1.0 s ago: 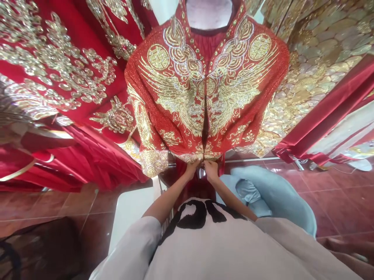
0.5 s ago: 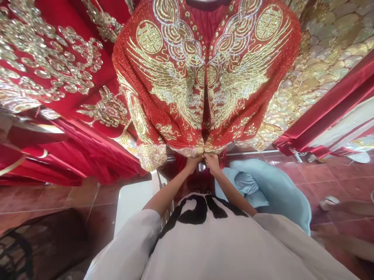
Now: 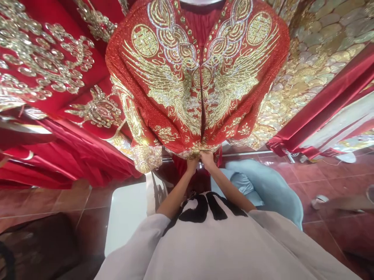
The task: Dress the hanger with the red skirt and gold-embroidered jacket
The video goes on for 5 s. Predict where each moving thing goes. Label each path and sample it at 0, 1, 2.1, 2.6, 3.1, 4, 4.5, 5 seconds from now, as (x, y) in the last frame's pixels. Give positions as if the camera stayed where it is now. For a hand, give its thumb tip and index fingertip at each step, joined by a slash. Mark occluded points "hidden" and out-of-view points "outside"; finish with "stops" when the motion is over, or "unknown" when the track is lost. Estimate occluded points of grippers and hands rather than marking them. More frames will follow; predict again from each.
red gold-embroidered jacket: (201, 89) (201, 92) (199, 93) (199, 91) (199, 89) (200, 95) (201, 94) (201, 98)
left hand: (202, 154)/(198, 155) (200, 166)/(195, 164) (203, 153)/(203, 159) unknown
right hand: (199, 153)/(201, 156) (202, 165)/(202, 168) (197, 152)/(199, 156) unknown

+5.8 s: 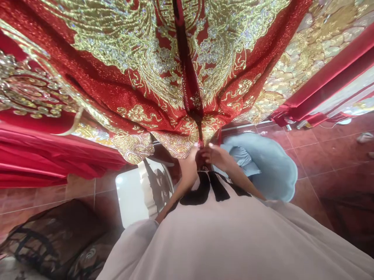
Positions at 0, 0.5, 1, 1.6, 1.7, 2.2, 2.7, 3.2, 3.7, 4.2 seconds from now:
right hand: (207, 145)/(205, 149) (203, 144)/(204, 141) (201, 142)/(204, 142) (199, 142)/(203, 140) (201, 142)/(205, 139) (206, 143)/(210, 139) (204, 143)/(209, 138) (204, 144)/(209, 137) (203, 143)/(209, 139) (200, 144)/(202, 148)

